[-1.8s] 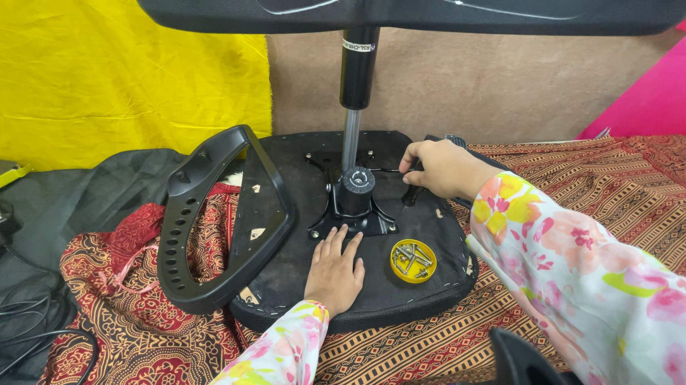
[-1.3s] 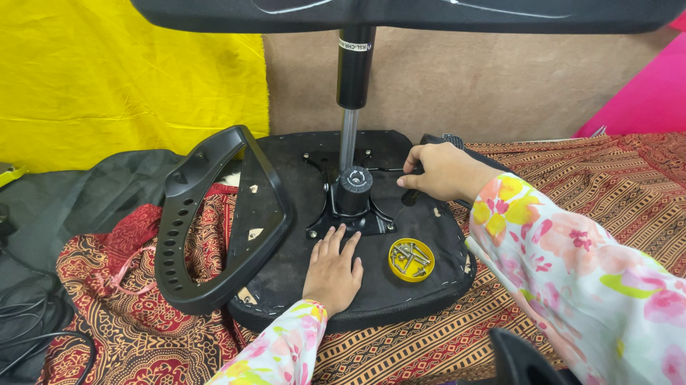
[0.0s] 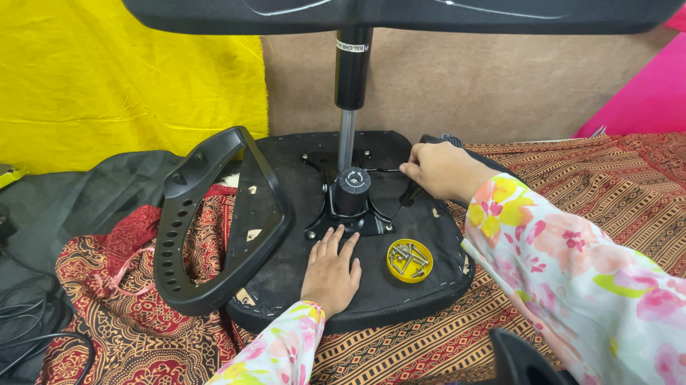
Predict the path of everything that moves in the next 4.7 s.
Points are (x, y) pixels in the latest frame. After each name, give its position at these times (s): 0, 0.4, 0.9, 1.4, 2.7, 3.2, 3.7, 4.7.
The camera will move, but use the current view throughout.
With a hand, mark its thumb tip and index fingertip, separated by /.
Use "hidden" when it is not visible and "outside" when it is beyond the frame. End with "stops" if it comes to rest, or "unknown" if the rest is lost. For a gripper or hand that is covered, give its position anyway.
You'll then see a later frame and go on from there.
right hand: (402, 170)/(415, 167) (396, 189)/(400, 169) (401, 186)/(394, 166) (408, 177)/(413, 172) (409, 182)/(405, 170) (397, 176)/(408, 171) (401, 172)/(407, 166) (401, 182)/(412, 164)

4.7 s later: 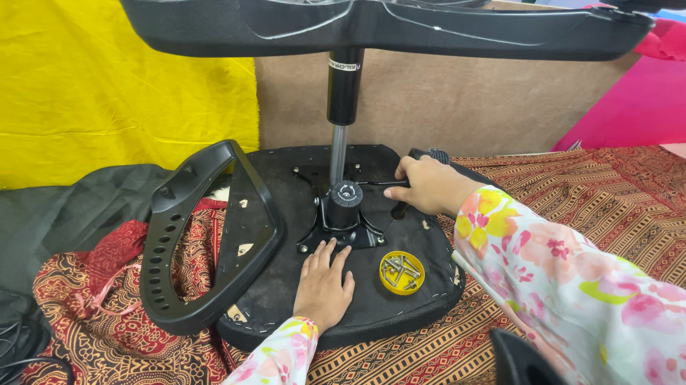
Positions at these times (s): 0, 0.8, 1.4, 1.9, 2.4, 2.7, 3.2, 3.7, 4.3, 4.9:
right hand: (392, 194)/(403, 176) (405, 206)/(396, 188) (395, 200)/(401, 181) (401, 203)/(386, 186) (395, 198)/(392, 184) (398, 187)/(413, 177) (388, 196)/(400, 174) (389, 196)/(399, 175) (388, 187)/(394, 179) (387, 193)/(388, 185)

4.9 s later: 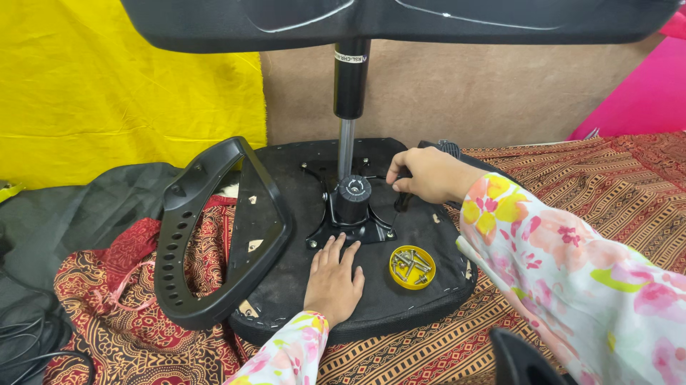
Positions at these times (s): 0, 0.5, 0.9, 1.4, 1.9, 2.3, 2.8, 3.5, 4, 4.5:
right hand: (396, 189)/(397, 180) (406, 183)/(415, 180) (403, 185)/(414, 177) (398, 180)/(410, 172) (398, 185)/(407, 174) (400, 195)/(404, 176) (401, 189)/(404, 170) (397, 178)/(409, 170) (394, 192)/(406, 166) (413, 199)/(409, 174)

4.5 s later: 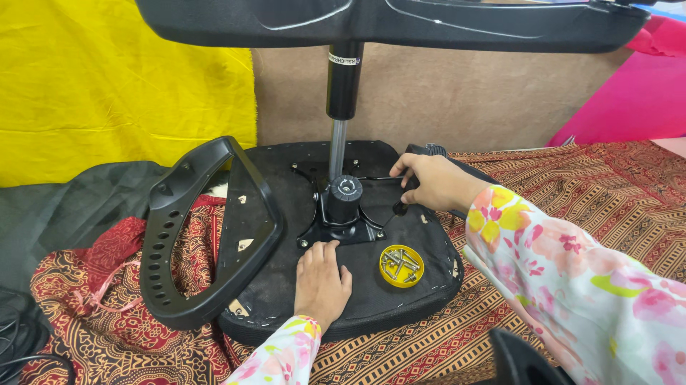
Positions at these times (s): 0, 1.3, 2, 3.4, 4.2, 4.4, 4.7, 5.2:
black-handled screwdriver: (401, 206) (405, 205) (402, 205) (432, 232) (415, 232) stops
left hand: (345, 268)/(334, 242) (344, 267)/(334, 242) (345, 267)/(335, 243) (377, 234)/(369, 228) (374, 231)/(369, 227) (368, 231)/(368, 226) (366, 231)/(366, 226) (370, 229)/(372, 222)
right hand: (403, 198)/(398, 174) (399, 187)/(412, 178) (405, 196)/(401, 184) (450, 236)/(441, 244) (425, 238)/(423, 247) stops

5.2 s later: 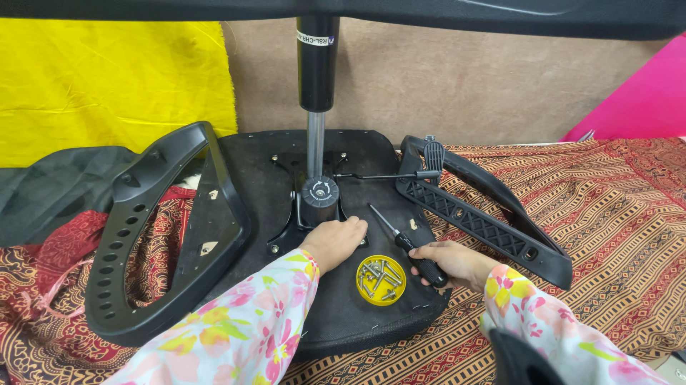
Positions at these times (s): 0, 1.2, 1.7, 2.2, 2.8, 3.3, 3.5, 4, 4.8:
black-handled screwdriver: (405, 243) (404, 244) (405, 243) (409, 245) (395, 180) (277, 224) (263, 226) stops
left hand: (355, 237)/(358, 230) (353, 242)/(354, 233) (365, 246)/(360, 239) (382, 288)/(372, 275) (276, 297)/(251, 268) (285, 277)/(258, 243) (284, 277)/(258, 243) stops
right hand: (413, 253)/(412, 260) (413, 254)/(410, 262) (413, 253)/(412, 263) (415, 255)/(416, 268) (415, 214)/(418, 189) (275, 232)/(282, 199) (262, 229)/(265, 200) (261, 228)/(262, 201) (260, 228)/(260, 203)

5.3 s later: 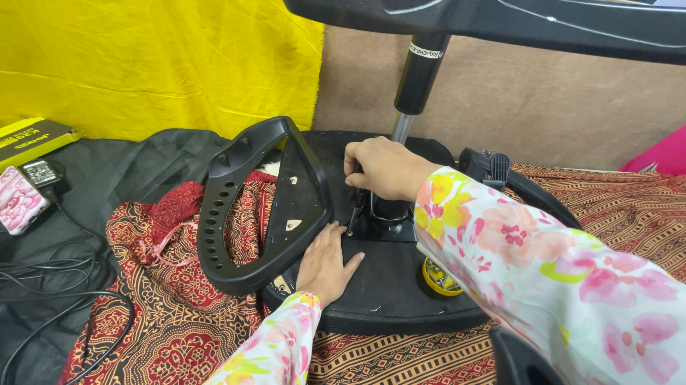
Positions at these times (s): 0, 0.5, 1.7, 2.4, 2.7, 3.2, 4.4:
right hand: (350, 182)/(356, 169) (351, 185)/(356, 173) (346, 180)/(348, 170) (353, 189)/(353, 171) (358, 188)/(355, 176) (360, 195)/(351, 179) (338, 192)/(342, 170)

